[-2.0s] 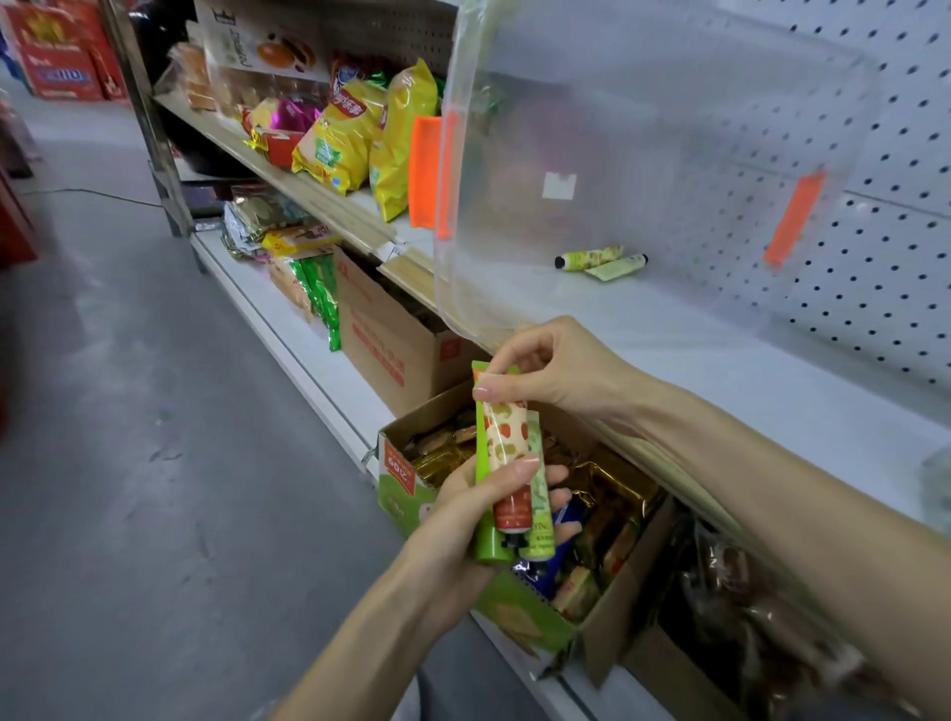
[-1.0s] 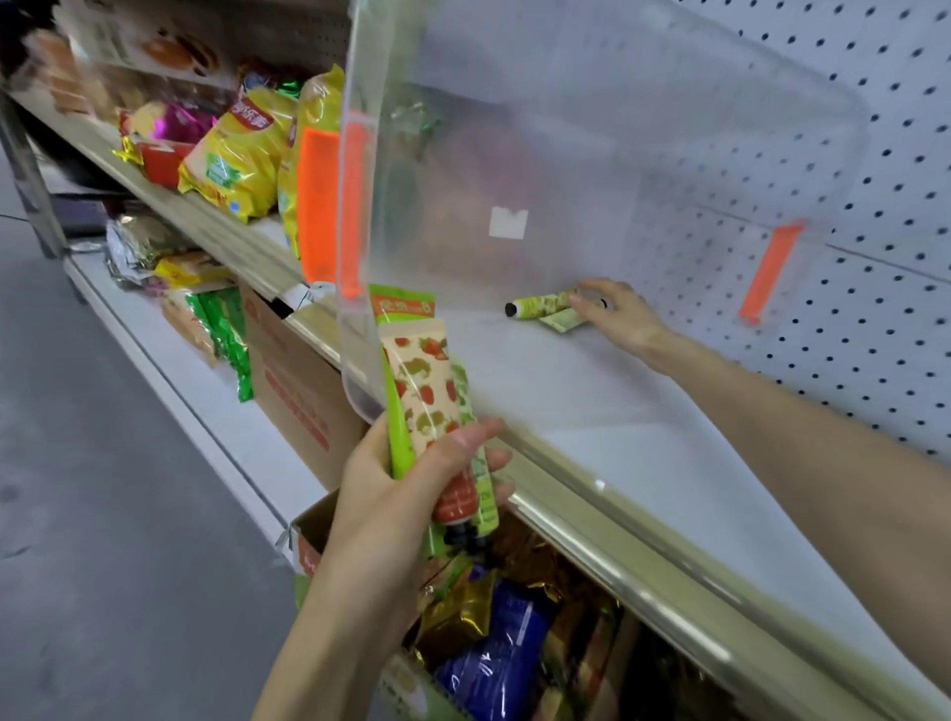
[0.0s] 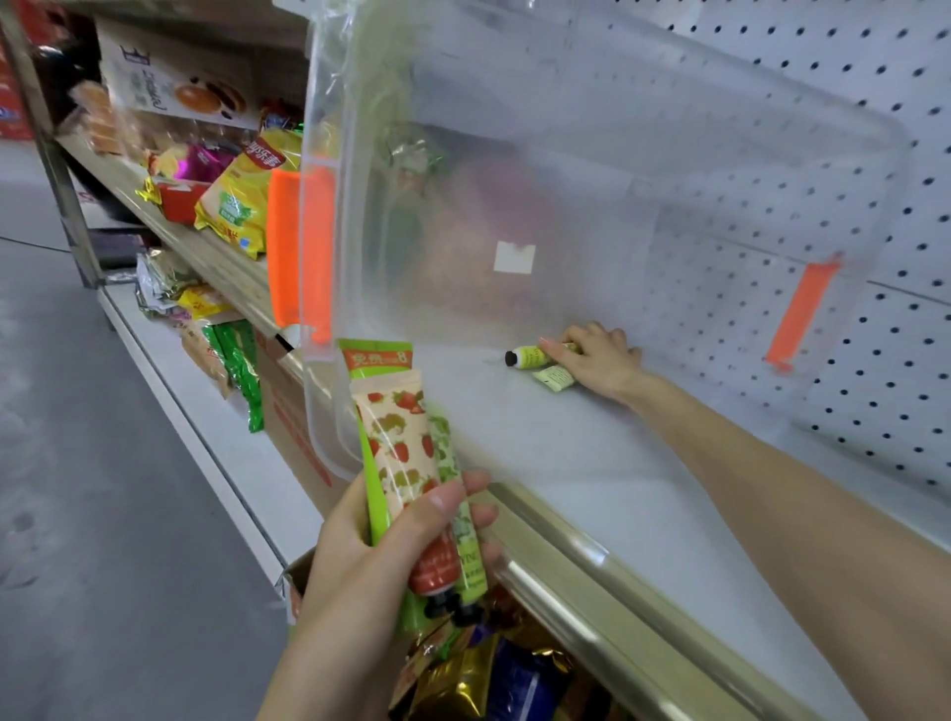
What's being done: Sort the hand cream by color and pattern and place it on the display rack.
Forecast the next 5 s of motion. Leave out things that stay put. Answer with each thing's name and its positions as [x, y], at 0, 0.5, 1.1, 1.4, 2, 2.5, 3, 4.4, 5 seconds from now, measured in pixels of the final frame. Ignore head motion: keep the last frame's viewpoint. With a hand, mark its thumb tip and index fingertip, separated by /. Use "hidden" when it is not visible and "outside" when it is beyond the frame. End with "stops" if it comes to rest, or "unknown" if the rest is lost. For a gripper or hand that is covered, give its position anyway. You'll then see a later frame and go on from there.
strawberry-patterned hand cream tube: [409, 479] [417, 496] [405, 548] [451, 540] hidden hidden hidden outside outside
tall lime-green hand cream tube: [376, 476] [379, 496] [361, 544] [417, 570] hidden hidden hidden outside outside
green-patterned hand cream tube: [458, 513] [471, 539] [456, 599] [521, 599] hidden hidden hidden hidden hidden
yellow pineapple hand cream tube: [539, 355] [511, 394] [507, 409] [552, 481] hidden hidden hidden outside outside
yellow pineapple hand cream tube: [560, 376] [529, 426] [522, 430] [591, 541] hidden hidden hidden outside hidden
left hand: [467, 511]/[454, 454] [480, 504]/[478, 487] [474, 600]/[454, 508] [524, 568]/[494, 498] unknown
right hand: [538, 340]/[557, 358] [509, 383]/[545, 408] [535, 360]/[575, 430] [613, 406]/[599, 504] unknown

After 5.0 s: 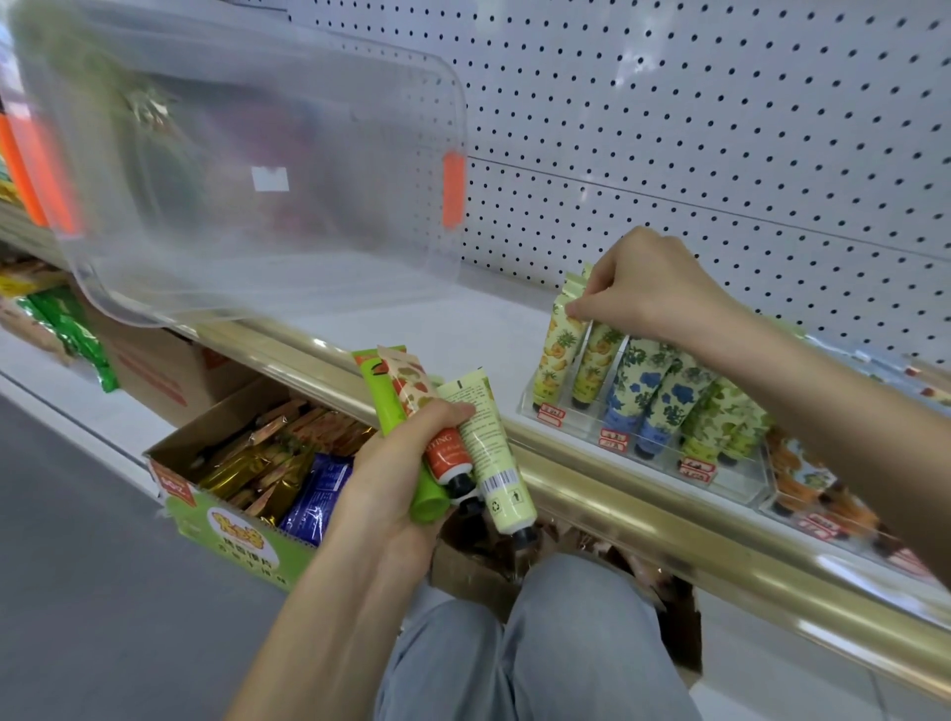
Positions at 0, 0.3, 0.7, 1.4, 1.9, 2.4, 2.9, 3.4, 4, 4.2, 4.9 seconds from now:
strawberry-patterned hand cream tube: [426, 416] [429, 416] [437, 405] [450, 414] [479, 434] [452, 431] [458, 434] [461, 437] [455, 437] [450, 439] [423, 442]
tall lime-green hand cream tube: [398, 430] [399, 430] [408, 416] [416, 423] [447, 436] [424, 436] [427, 434] [431, 438] [426, 439] [421, 441] [395, 444]
green-patterned hand cream tube: hidden hidden hidden [477, 414] [517, 446] [494, 445] [494, 444] [498, 449] [492, 450] [487, 452] [460, 456]
yellow pineapple hand cream tube: [492, 453] [494, 453] [505, 444] [577, 410] [579, 364] [568, 356] [615, 341] [607, 346] [600, 360] [599, 369] [599, 369]
left hand: [478, 409]/[464, 407] [481, 407]/[464, 405] [493, 399]/[474, 392] [508, 413]/[495, 388] [548, 438]/[530, 408] [516, 436]/[512, 411] [508, 434]/[505, 414] [512, 442]/[500, 415] [502, 443]/[494, 418] [496, 441]/[494, 423] [464, 439]/[462, 422]
right hand: [572, 304]/[583, 308] [566, 299]/[582, 307] [544, 327]/[559, 349] [549, 415]/[527, 398] [546, 344]/[555, 378] [631, 304]/[602, 312] [613, 271]/[642, 281] [615, 288]/[629, 297] [609, 312]/[619, 320] [604, 289]/[617, 293] [557, 307]/[573, 307]

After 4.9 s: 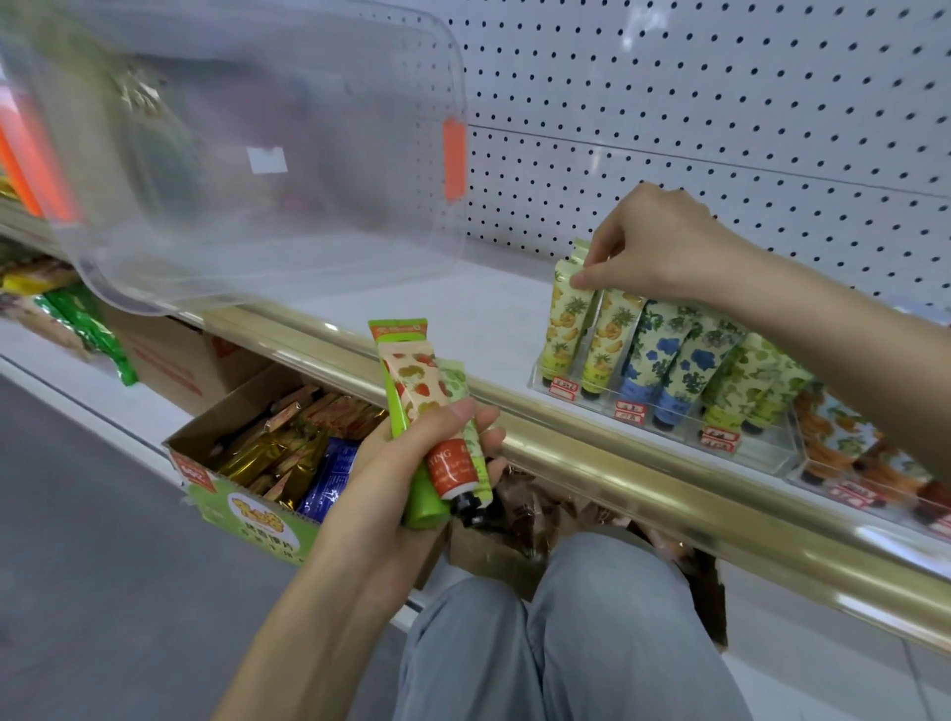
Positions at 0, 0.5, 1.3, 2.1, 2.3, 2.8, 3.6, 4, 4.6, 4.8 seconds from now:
strawberry-patterned hand cream tube: [429, 418] [516, 420] outside outside outside outside stops
tall lime-green hand cream tube: [400, 421] [486, 409] [864, 409] [935, 426] [930, 428] [883, 422] [871, 434] [763, 398] [671, 394] [684, 391]
green-patterned hand cream tube: [468, 431] [552, 433] [895, 443] outside outside [925, 456] [925, 479] [846, 446] [851, 387] [834, 375]
left hand: [471, 412]/[470, 397] [581, 443]/[580, 411] outside outside outside outside outside/[944, 432] [942, 484]/[805, 383] [679, 355]/[689, 378] [693, 361]/[697, 377]
right hand: [566, 273]/[583, 273] [527, 295]/[530, 300] outside outside outside outside outside [929, 352]/[949, 368] [872, 308]/[924, 319] [862, 306]/[894, 316]

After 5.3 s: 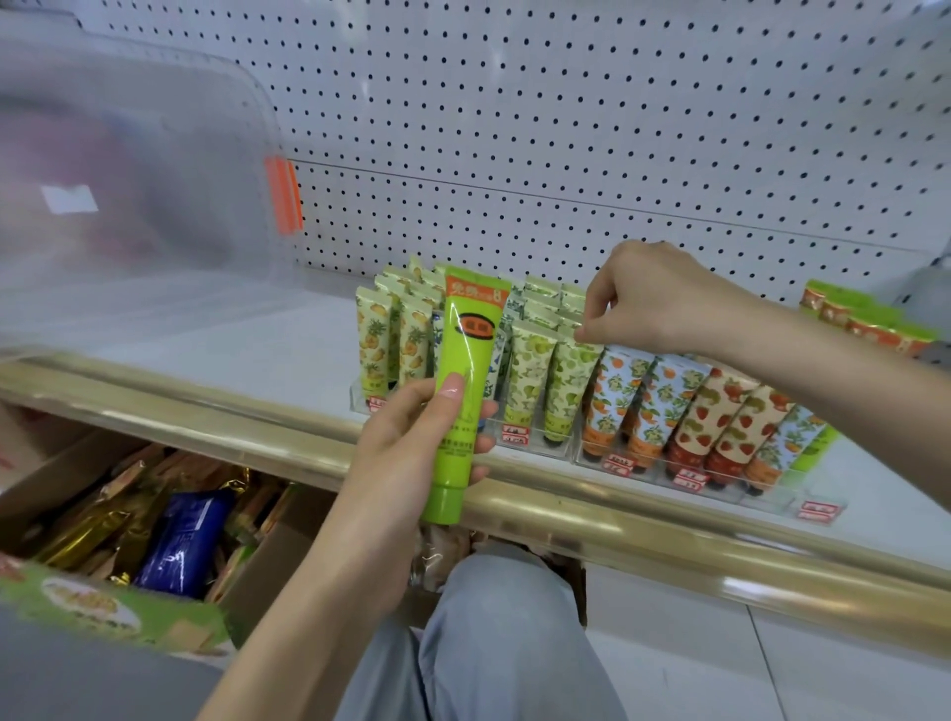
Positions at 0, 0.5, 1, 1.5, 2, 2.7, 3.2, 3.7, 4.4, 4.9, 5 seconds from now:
tall lime-green hand cream tube: [462, 394] [482, 400] [855, 414] outside [946, 420] [921, 431] [929, 418] [836, 415] hidden hidden hidden
left hand: [459, 383]/[483, 384] [478, 391]/[501, 387] [859, 433]/[862, 414] [917, 437]/[827, 338] [879, 462]/[800, 364] [887, 457]/[799, 359] [819, 421]/[776, 329] [399, 372]/[344, 292] [376, 391]/[372, 367] stops
right hand: [580, 325]/[590, 336] [586, 306]/[586, 309] [917, 285]/[871, 326] outside outside/[944, 340] [910, 349]/[937, 364] [896, 308]/[908, 318] [505, 209]/[514, 214] [400, 252]/[420, 266] [401, 258]/[408, 266] [399, 260]/[408, 268]

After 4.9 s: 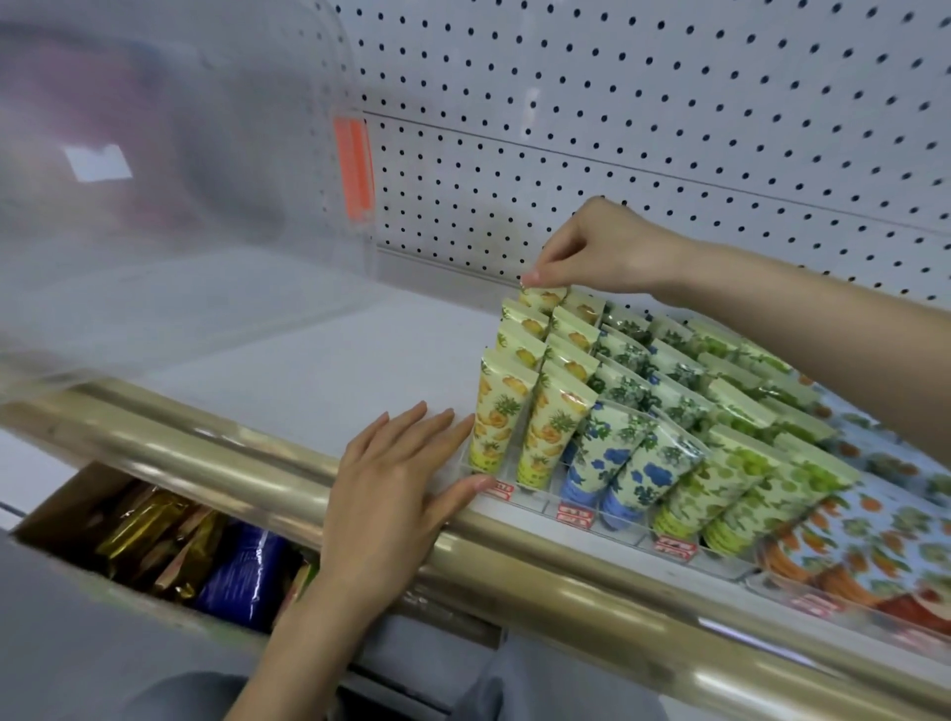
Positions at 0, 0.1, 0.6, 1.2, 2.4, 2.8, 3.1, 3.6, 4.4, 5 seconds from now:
left hand: [490, 475]/[470, 421] [491, 474]/[469, 423] [490, 471]/[468, 424] [492, 468]/[469, 430] [493, 475]/[467, 433] [494, 471]/[468, 433] [497, 466]/[465, 435] stops
right hand: [519, 280]/[525, 287] [517, 282]/[527, 293] [515, 283]/[523, 292] [523, 246]/[546, 272] [601, 272]/[628, 289] [606, 303]/[635, 316] [604, 305]/[636, 316] [643, 288]/[671, 296] [680, 271]/[704, 282] [684, 330]/[714, 340]

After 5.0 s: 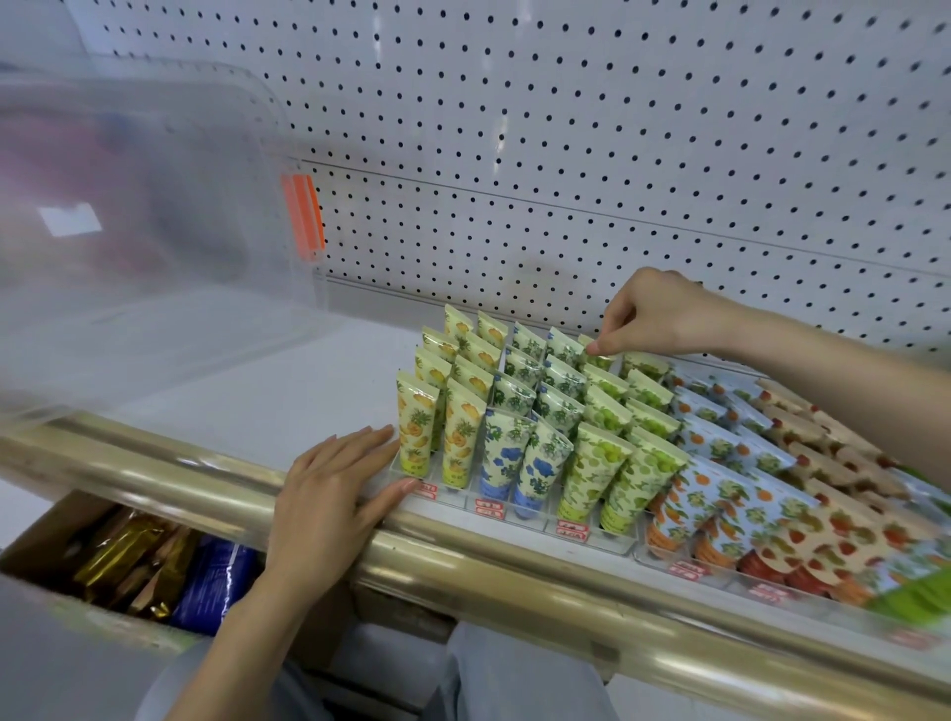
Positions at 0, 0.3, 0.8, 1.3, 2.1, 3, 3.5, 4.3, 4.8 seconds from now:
right hand: [579, 345]/[605, 352] [582, 346]/[610, 353] [582, 347]/[612, 352] [557, 307]/[570, 318] [491, 406]/[514, 415] [495, 401]/[517, 414] [496, 386]/[528, 401] [526, 419]/[560, 433] [539, 358]/[568, 368]

